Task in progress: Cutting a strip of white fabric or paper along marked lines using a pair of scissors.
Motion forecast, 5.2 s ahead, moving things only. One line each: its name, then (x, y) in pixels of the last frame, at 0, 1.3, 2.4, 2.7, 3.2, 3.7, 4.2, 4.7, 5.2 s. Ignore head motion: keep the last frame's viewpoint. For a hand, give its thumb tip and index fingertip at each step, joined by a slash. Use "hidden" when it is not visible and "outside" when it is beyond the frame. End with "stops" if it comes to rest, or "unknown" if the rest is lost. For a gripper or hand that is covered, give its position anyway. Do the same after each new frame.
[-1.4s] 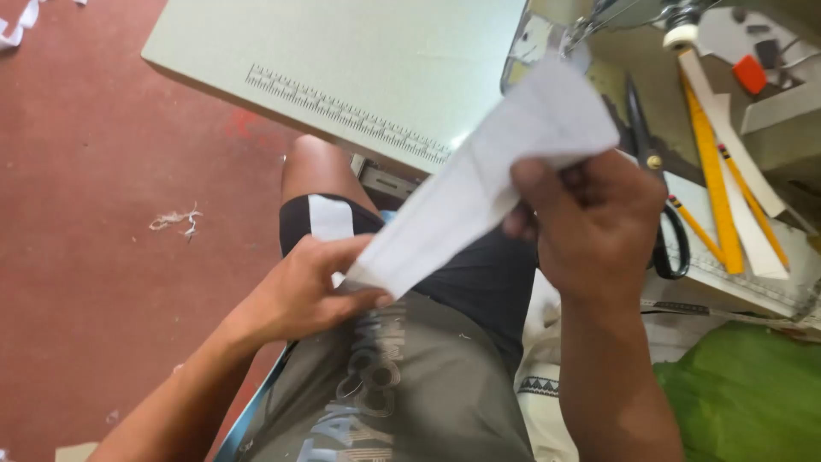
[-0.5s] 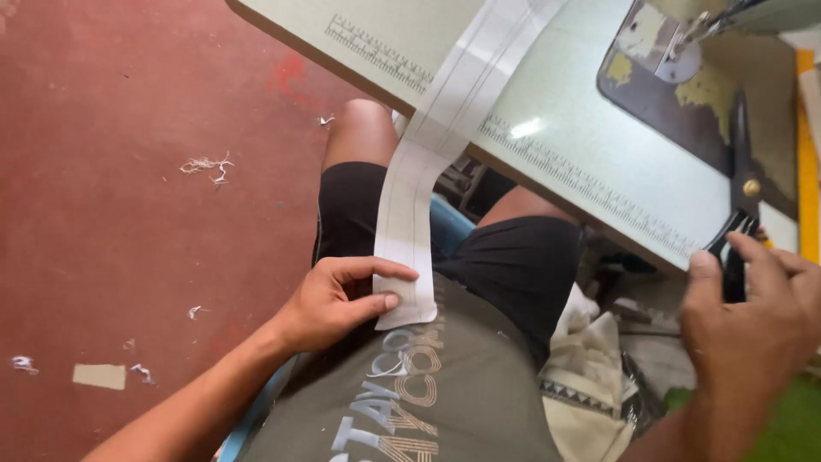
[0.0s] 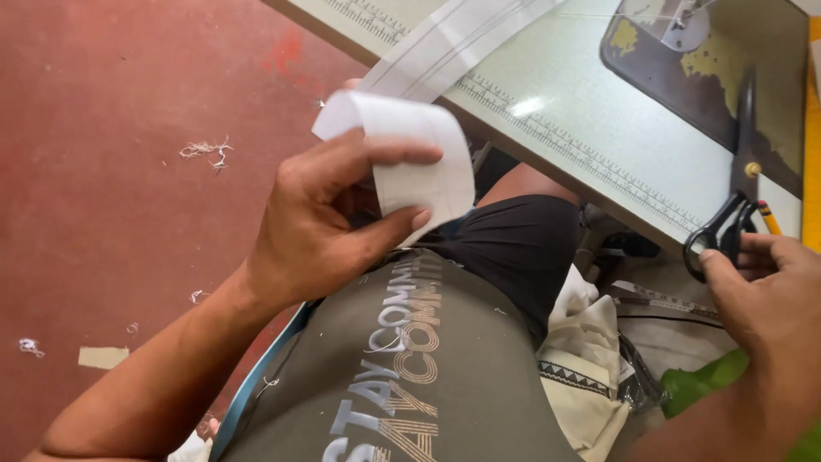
white marked fabric strip: (398, 128) (539, 143) (559, 165) (560, 168) (551, 155) (541, 119) (546, 97) (552, 83) (565, 102)
black tailor's scissors: (748, 177) (546, 289) (548, 301) (548, 301) (547, 304) (543, 309) (554, 308) (554, 316) (561, 321)
left hand: (429, 211)/(431, 160) (544, 199)/(559, 108) (550, 193)/(571, 103) (548, 197)/(576, 108) (542, 206)/(573, 117) (560, 212)/(570, 103) (550, 211)/(576, 81) (548, 217)/(579, 83) (566, 238)/(593, 116)
right hand: (708, 251)/(731, 241) (533, 377)/(514, 359) (523, 387)/(520, 366) (522, 384)/(522, 370) (518, 390)/(522, 373) (515, 397)/(525, 381) (528, 412)/(523, 383) (519, 410)/(523, 385) (535, 418)/(525, 361)

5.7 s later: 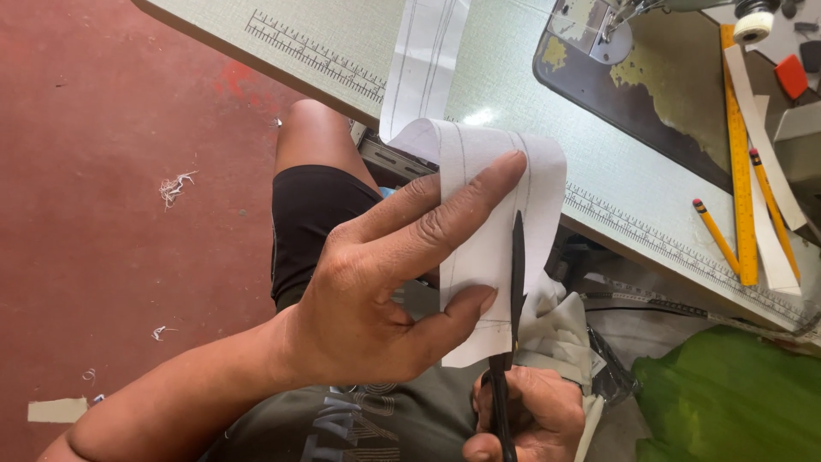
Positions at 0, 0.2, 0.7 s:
white marked fabric strip: (475, 154) (469, 195) (501, 207)
left hand: (485, 275)/(498, 172) (490, 263)/(476, 107) (487, 247)/(490, 141)

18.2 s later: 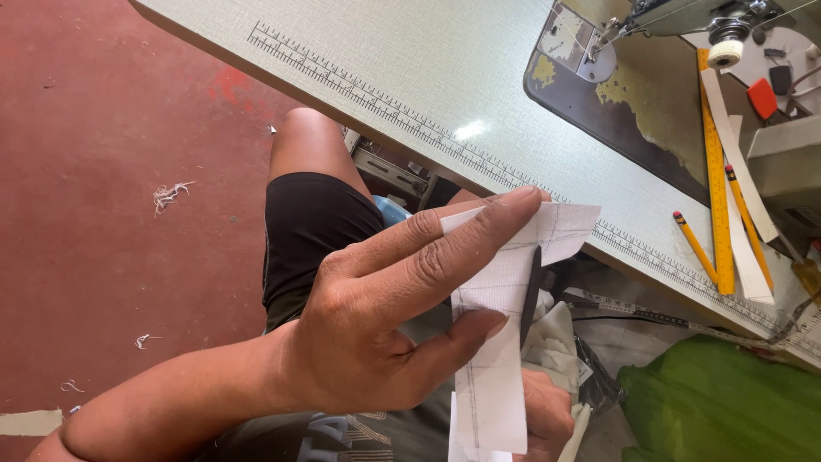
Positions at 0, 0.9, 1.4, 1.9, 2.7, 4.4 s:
white marked fabric strip: (494, 359) (469, 389) (455, 396) (440, 338) (247, 230) (276, 203)
black tailor's scissors: hidden hidden (492, 338) (506, 330) (530, 280) (550, 259)
left hand: (496, 305)/(511, 213) (502, 314)/(464, 114) (482, 308)/(429, 135) (439, 264)/(455, 211) (191, 226)/(194, 216) (269, 203)/(271, 218)

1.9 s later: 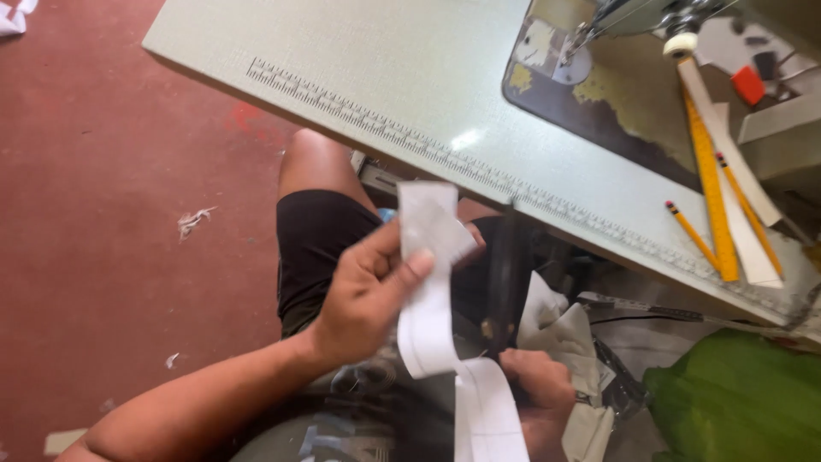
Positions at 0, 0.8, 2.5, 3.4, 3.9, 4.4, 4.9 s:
white marked fabric strip: (430, 327) (262, 244) (272, 210) (366, 231) (362, 236) stops
black tailor's scissors: (500, 321) (523, 272) (549, 254) (441, 311) stops
left hand: (424, 257)/(439, 209) (211, 243)/(213, 234) (266, 210)/(269, 223) (382, 219)/(382, 242) (382, 221)/(374, 246) stops
right hand: (476, 375)/(487, 365) (491, 334)/(500, 343) (533, 325)/(548, 307) (437, 410)/(466, 364) (433, 409)/(458, 361) stops

